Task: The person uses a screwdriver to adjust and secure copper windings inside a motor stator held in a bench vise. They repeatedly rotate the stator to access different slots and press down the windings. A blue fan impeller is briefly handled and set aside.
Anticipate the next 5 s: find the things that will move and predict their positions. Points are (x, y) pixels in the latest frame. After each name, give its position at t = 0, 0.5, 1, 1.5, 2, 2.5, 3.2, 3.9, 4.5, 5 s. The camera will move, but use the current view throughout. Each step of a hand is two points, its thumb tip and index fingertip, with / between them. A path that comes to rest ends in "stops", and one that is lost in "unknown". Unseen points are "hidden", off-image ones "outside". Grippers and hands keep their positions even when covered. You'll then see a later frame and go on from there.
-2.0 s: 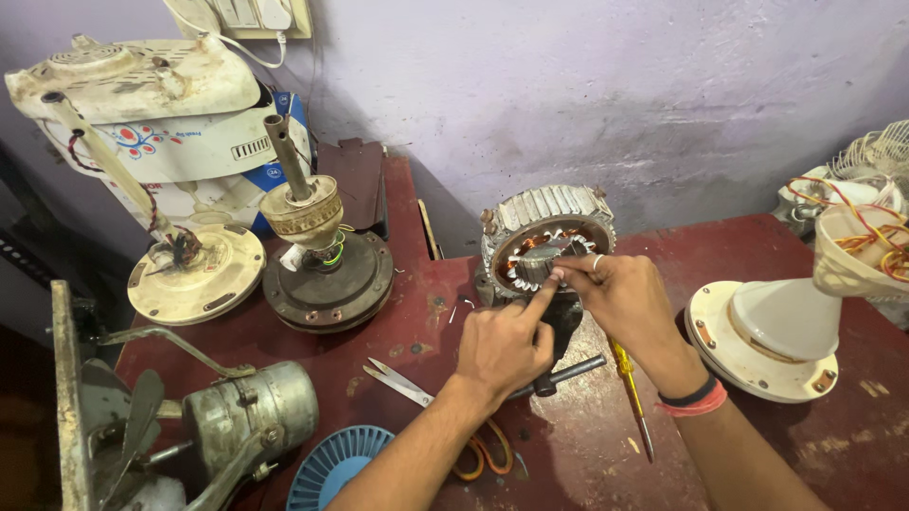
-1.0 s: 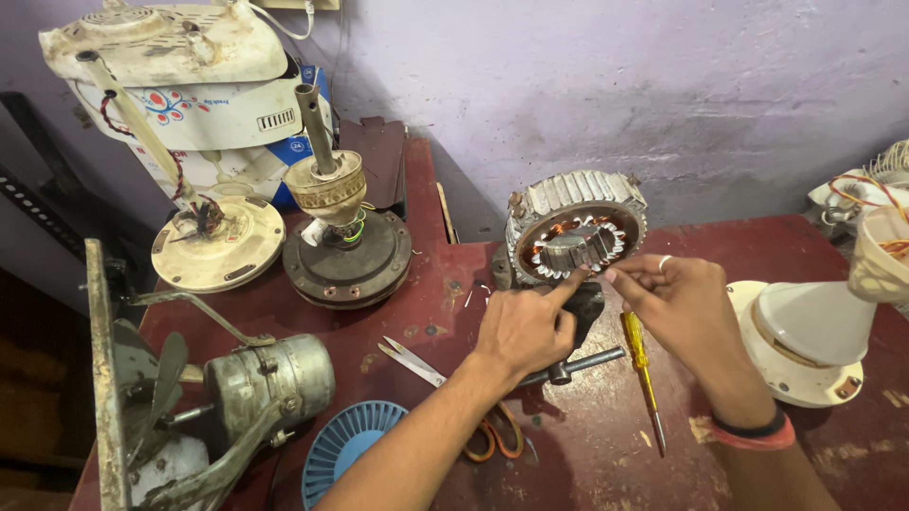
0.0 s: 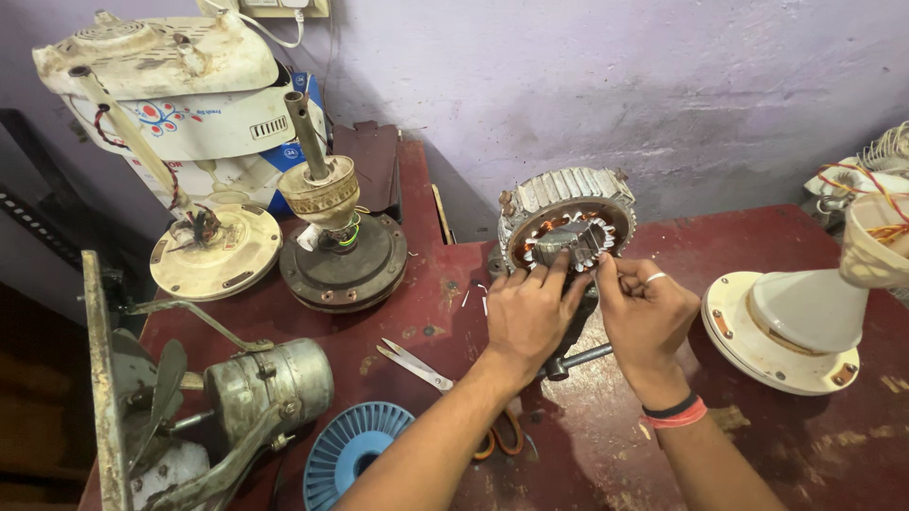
left hand: (586, 278)/(565, 251) (579, 277)/(569, 258) (572, 279)/(569, 259) (576, 281)/(567, 252) (570, 291)/(567, 249) (584, 272)/(564, 241) (574, 274)/(556, 242) (560, 285)/(574, 266) (565, 286)/(577, 270) (572, 297)/(582, 273)
right hand: (606, 256)/(614, 263) (612, 255)/(619, 259) (602, 260)/(610, 258) (603, 294)/(611, 290) (584, 262)/(590, 261) (602, 271)/(606, 265) (596, 259)/(610, 258) (597, 185)/(579, 204) (559, 166)/(558, 185) (598, 177)/(599, 187)

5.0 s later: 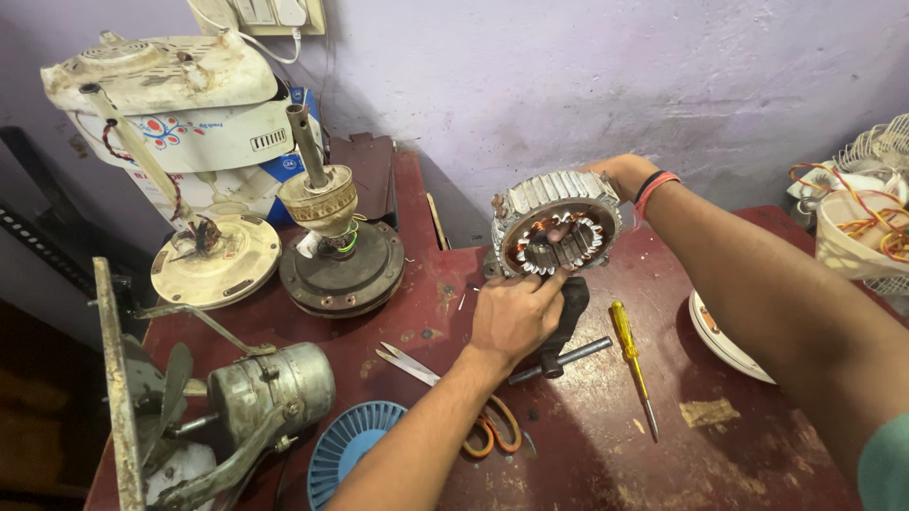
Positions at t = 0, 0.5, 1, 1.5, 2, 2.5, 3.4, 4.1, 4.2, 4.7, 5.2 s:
left hand: (557, 293)/(566, 271) (559, 296)/(569, 275) (557, 297)/(568, 276) (554, 297)/(568, 274) (555, 300)/(570, 277) (557, 290)/(550, 250) (561, 275)/(551, 255) (556, 282)/(557, 260) (557, 282)/(557, 262) (549, 292)/(568, 264) (557, 291)/(567, 273)
right hand: (582, 182)/(583, 192) (582, 189)/(583, 197) (589, 195)/(587, 195) (581, 191)/(568, 200) (578, 263)/(609, 210) (584, 269)/(608, 219) (591, 277)/(599, 280) (643, 212)/(634, 223) (625, 197)/(613, 206) (565, 210)/(558, 218) (564, 207)/(558, 221)

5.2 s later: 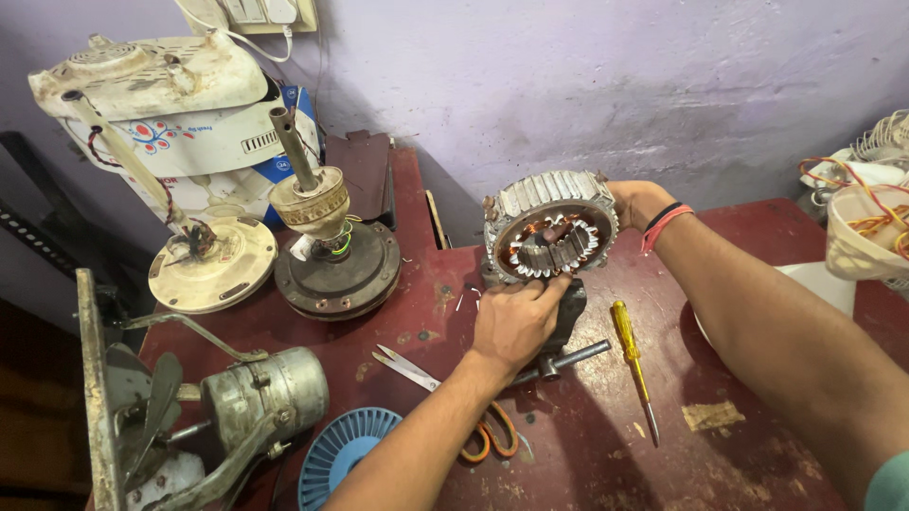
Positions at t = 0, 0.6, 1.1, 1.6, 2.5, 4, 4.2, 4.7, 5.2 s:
left hand: (555, 296)/(566, 277) (559, 300)/(568, 280) (563, 301)/(574, 278) (564, 301)/(575, 277) (568, 301)/(580, 279) (488, 195)/(529, 201) (486, 194)/(530, 202) (483, 196)/(526, 203) (481, 199)/(521, 204)
right hand: (567, 204)/(562, 218) (571, 206)/(563, 221) (575, 211)/(569, 223) (569, 211)/(561, 220) (566, 207)/(558, 218) (579, 275)/(587, 274) (578, 278)/(590, 288) (566, 272)/(603, 239) (565, 279)/(591, 237)

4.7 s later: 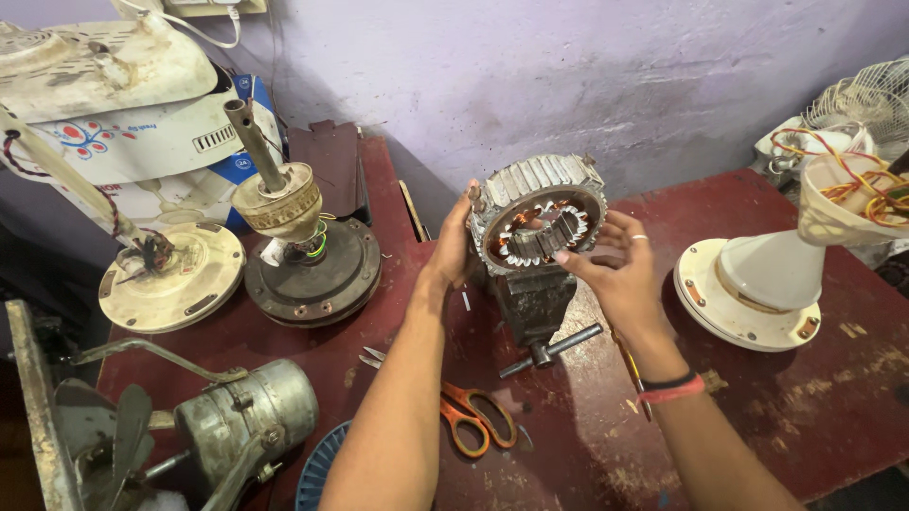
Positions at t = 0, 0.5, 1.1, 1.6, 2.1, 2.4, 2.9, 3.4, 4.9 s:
right hand: (562, 256)/(596, 219) (560, 264)/(583, 218) (568, 259)/(586, 210) (569, 262)/(582, 213) (570, 258)/(583, 215) (567, 262)/(582, 213) (564, 269)/(599, 217) (579, 259)/(584, 258) (568, 259)/(560, 205)

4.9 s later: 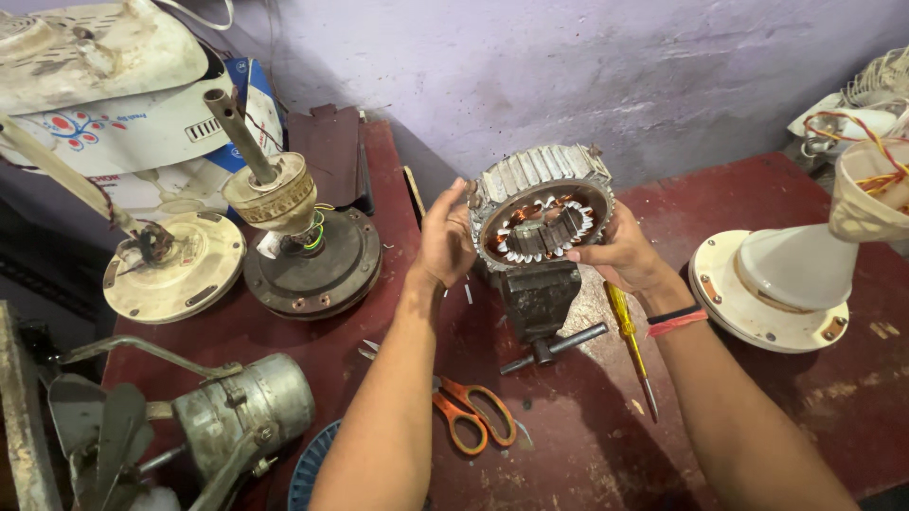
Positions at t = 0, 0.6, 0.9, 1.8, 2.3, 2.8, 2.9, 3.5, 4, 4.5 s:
left hand: (456, 186)/(505, 193) (521, 260)/(478, 177) (554, 255)/(478, 205) (551, 257)/(490, 207) (552, 261)/(491, 209) (555, 264)/(483, 212) (555, 265)/(479, 213) (555, 285)/(546, 247) (575, 310)/(603, 257) (575, 316)/(594, 264)
right hand: (570, 257)/(563, 198) (568, 257)/(563, 197) (569, 261)/(560, 199) (569, 250)/(557, 200) (571, 252)/(564, 204) (599, 271)/(612, 224) (605, 277)/(613, 242) (631, 314)/(629, 306) (638, 324)/(634, 319) (637, 308)/(645, 296)

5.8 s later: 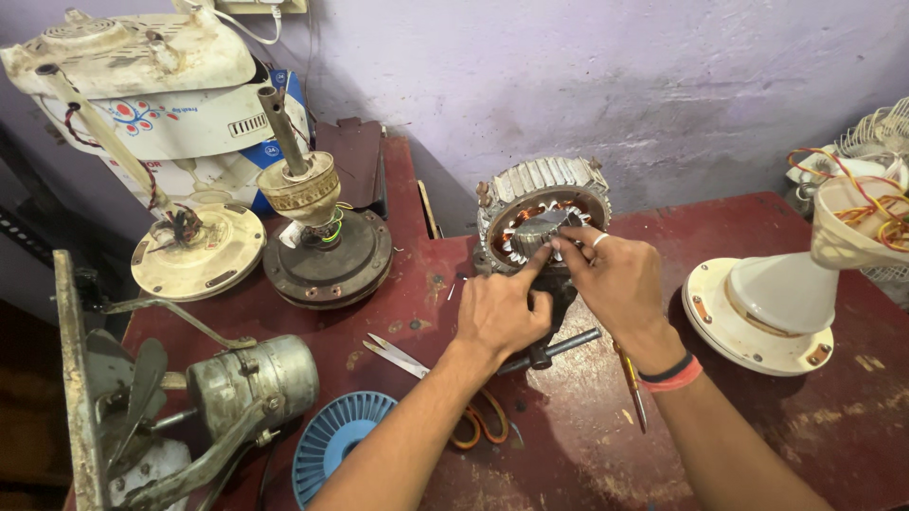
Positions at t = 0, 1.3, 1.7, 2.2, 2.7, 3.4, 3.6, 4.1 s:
left hand: (538, 294)/(548, 242) (554, 268)/(544, 239) (559, 274)/(543, 233) (562, 271)/(538, 227) (561, 280)/(539, 226) (561, 271)/(555, 245) stops
right hand: (559, 243)/(566, 229) (576, 269)/(586, 264) (573, 252)/(575, 247) (582, 271)/(588, 263) (576, 263)/(586, 255) (612, 234)/(617, 236) (621, 177)/(615, 182) (562, 184)/(566, 190)

